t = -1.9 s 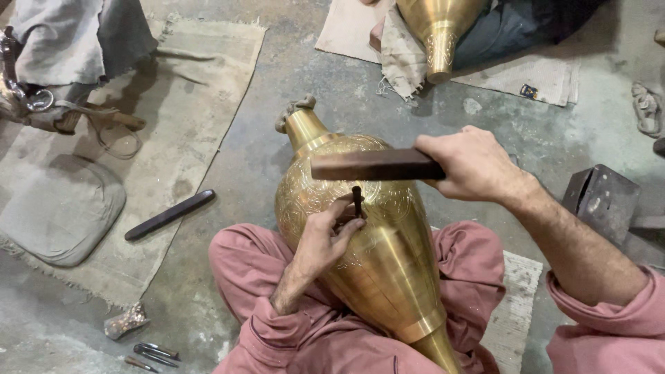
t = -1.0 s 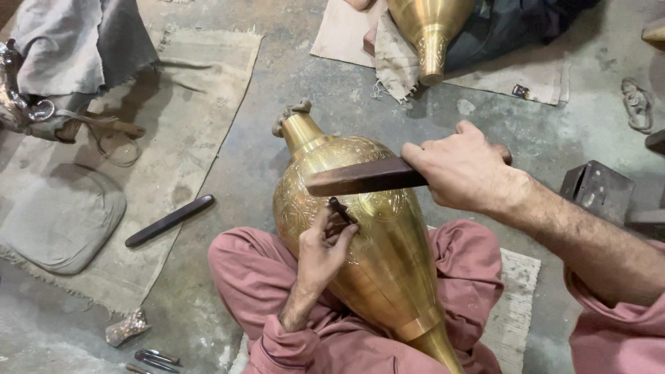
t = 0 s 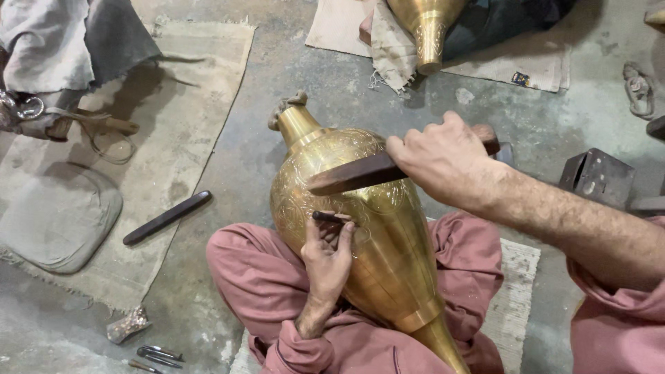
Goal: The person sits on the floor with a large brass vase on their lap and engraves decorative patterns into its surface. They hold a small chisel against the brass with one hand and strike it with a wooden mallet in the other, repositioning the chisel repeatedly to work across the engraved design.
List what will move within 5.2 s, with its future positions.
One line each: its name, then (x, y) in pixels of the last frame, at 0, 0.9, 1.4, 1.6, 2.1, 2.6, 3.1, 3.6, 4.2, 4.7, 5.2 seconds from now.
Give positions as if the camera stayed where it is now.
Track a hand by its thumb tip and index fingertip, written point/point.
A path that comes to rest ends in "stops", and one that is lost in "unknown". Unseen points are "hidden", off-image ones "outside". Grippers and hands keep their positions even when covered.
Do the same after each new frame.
dark wooden mallet bar: (395, 163) (399, 155) (435, 202) (440, 217) (446, 243) (478, 227) (448, 217) (428, 195) (336, 217) (392, 174) (395, 168)
small dark metal chisel: (329, 217) (354, 201) (377, 212) (385, 217) (387, 227) (391, 225) (382, 214) (329, 228) (340, 221) (348, 215) (355, 210)
left hand: (351, 219)/(335, 209) (360, 222)/(356, 198) (368, 225)/(383, 201) (368, 229)/(391, 209) (365, 237)/(391, 223) (367, 235)/(399, 222) (367, 229)/(388, 204) (349, 235)/(337, 224) (351, 239)/(340, 227) (353, 229)/(349, 212) (355, 228)/(354, 205)
right hand: (416, 159)/(413, 150) (429, 172)/(424, 157) (446, 211)/(454, 198) (451, 225)/(461, 214) (439, 249)/(451, 237) (449, 245)/(460, 232) (447, 227)/(457, 213) (452, 204)/(441, 182) (372, 203)/(364, 187) (414, 174)/(400, 155) (430, 176)/(421, 159)

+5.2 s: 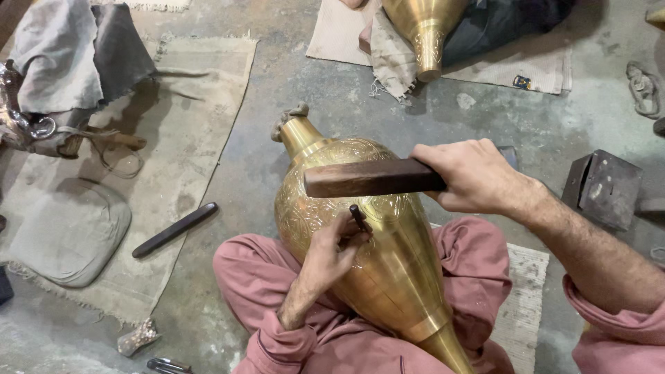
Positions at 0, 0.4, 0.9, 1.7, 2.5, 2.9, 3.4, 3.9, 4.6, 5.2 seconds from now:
dark wooden mallet bar: (397, 177) (409, 183) (395, 181) (412, 179) (389, 180) (344, 181) (361, 217) (373, 222) (428, 157) (414, 181)
small dark metal chisel: (359, 218) (365, 218) (356, 222) (344, 216) (347, 224) (338, 229) hidden hidden (357, 213) (360, 219)
left hand: (359, 236)/(358, 213) (364, 234)/(364, 208) (361, 239)/(359, 223) (356, 232)/(344, 204) (355, 232)/(345, 210) (355, 239)/(343, 223) (358, 243)/(343, 233) (352, 243)/(326, 231) (360, 235)/(354, 206) (364, 234)/(360, 209)
right hand: (433, 183)/(423, 167) (434, 188)/(427, 168) (435, 185)/(420, 167) (447, 186)/(434, 168) (410, 176)/(397, 161) (378, 179)/(372, 164) (368, 212)/(370, 198) (380, 210)/(385, 196) (427, 197)/(433, 175) (429, 185)/(424, 171)

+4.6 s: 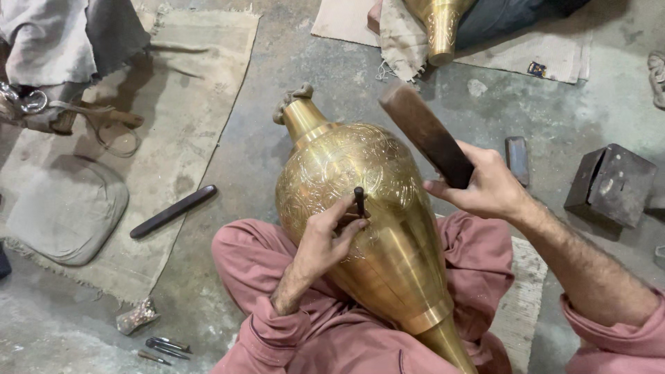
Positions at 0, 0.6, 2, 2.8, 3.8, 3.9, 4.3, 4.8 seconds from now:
dark wooden mallet bar: (436, 145) (420, 171) (363, 206) (396, 159) (452, 211) (473, 220) (456, 226) (452, 142)
small dark metal chisel: (359, 202) (362, 208) hidden (353, 215) (392, 226) (396, 230) (388, 223) (364, 210)
left hand: (362, 224)/(357, 194) (365, 223)/(363, 197) (360, 244)/(350, 235) (360, 232)/(357, 204) (366, 241)/(396, 219) (360, 244)/(397, 224) (363, 244)/(388, 220) (363, 231)/(362, 202)
right hand: (432, 187)/(440, 165) (435, 176)/(431, 160) (364, 202)/(370, 186) (430, 168)/(419, 149) (457, 219)/(461, 197) (457, 232)/(464, 208) (465, 240)/(468, 219) (436, 193)/(445, 180)

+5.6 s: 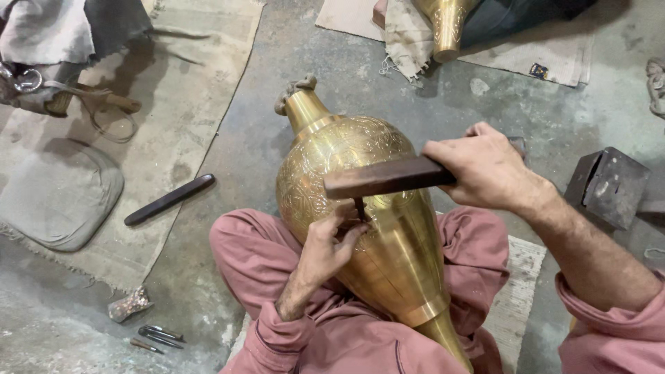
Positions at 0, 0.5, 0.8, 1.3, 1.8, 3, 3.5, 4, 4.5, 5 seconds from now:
dark wooden mallet bar: (416, 172) (378, 171) (361, 171) (429, 195) (444, 198) (447, 216) (447, 201) (453, 165) (454, 164) (440, 188)
small dark metal chisel: (361, 209) (344, 219) (348, 215) (375, 224) (375, 216) (374, 228) (356, 208) (361, 209) (365, 210) (360, 212)
left hand: (361, 228)/(359, 206) (358, 232)/(350, 220) (359, 232)/(352, 217) (368, 234)/(376, 217) (367, 235)/(376, 210) (366, 239)/(383, 220) (359, 229)/(362, 203) (360, 229)/(362, 201) (363, 232)/(364, 203) (357, 232)/(357, 205)
right hand: (427, 178)/(429, 165) (404, 171)/(394, 156) (398, 172)/(394, 160) (449, 201)/(442, 183) (450, 218)/(455, 193) (461, 230)/(458, 205) (462, 221)/(465, 200) (441, 200)/(454, 183) (469, 191)/(462, 170) (465, 197)/(461, 174)

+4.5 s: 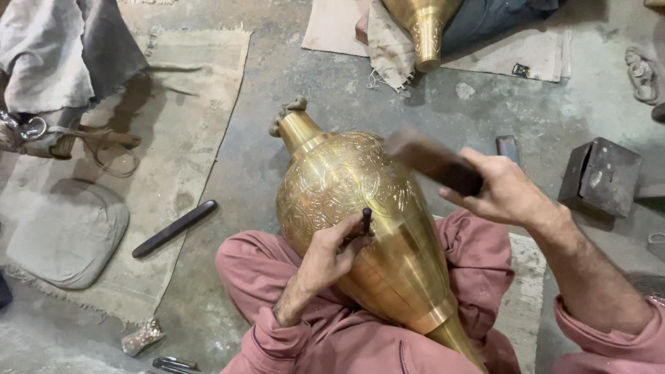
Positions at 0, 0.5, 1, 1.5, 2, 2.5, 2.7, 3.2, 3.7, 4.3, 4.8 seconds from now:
dark wooden mallet bar: (447, 168) (437, 193) (469, 232) (437, 197) (423, 164) (431, 184) (427, 190) (440, 190) (482, 251) (433, 190) (410, 157)
small dark metal chisel: (366, 221) (361, 224) (330, 197) (366, 182) (370, 182) (372, 188) (368, 189) (380, 196) (391, 227) (369, 187) (366, 188)
left hand: (366, 243)/(364, 214) (360, 244)/(357, 217) (342, 217)/(335, 194) (363, 207)/(368, 174) (365, 204)/(370, 177) (362, 208)/(372, 180) (364, 208)/(371, 179) (365, 215)/(382, 191) (366, 224)/(393, 221) (364, 207)/(374, 181) (359, 210)/(364, 190)
right hand: (464, 193)/(455, 174) (461, 199)/(455, 177) (437, 245)/(450, 236) (452, 224)/(454, 189) (439, 187)/(445, 163) (450, 204)/(454, 179) (450, 210)/(453, 192) (446, 209)/(456, 195) (443, 235)/(457, 227) (454, 213)/(457, 194) (436, 177)/(440, 159)

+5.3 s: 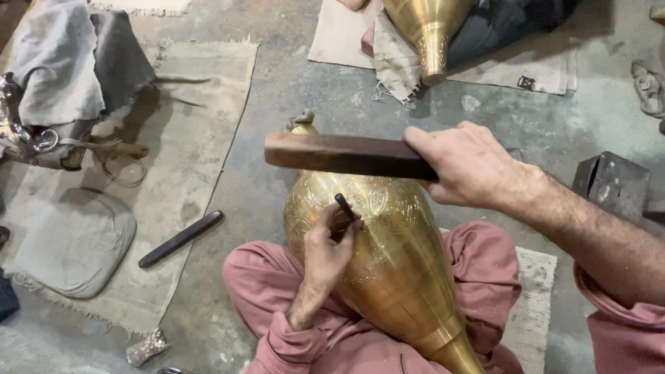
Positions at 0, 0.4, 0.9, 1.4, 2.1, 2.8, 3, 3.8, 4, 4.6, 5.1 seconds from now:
dark wooden mallet bar: (374, 157) (349, 178) (316, 194) (369, 171) (432, 165) (461, 223) (469, 233) (448, 217) (449, 187) (464, 211) (440, 225)
small dark metal chisel: (345, 207) (332, 226) (332, 221) (346, 202) (374, 197) (386, 210) (393, 225) (379, 212) (371, 207) (378, 218) (374, 201)
left hand: (356, 223)/(348, 209) (353, 228)/(341, 223) (352, 226)/(343, 221) (358, 220)/(351, 209) (368, 220)/(377, 195) (369, 229)/(388, 208) (368, 234)/(397, 221) (364, 228)/(380, 207) (362, 228)/(372, 204) (363, 235)/(384, 215) (369, 223)/(379, 199)
right hand: (432, 174)/(418, 156) (396, 173)/(387, 159) (368, 178)/(359, 165) (418, 168)/(405, 153) (443, 204)/(454, 186) (443, 256)/(453, 235) (444, 254)/(457, 244) (455, 231)/(464, 222) (460, 213)/(464, 199) (466, 236)/(466, 220) (460, 256)/(467, 235)

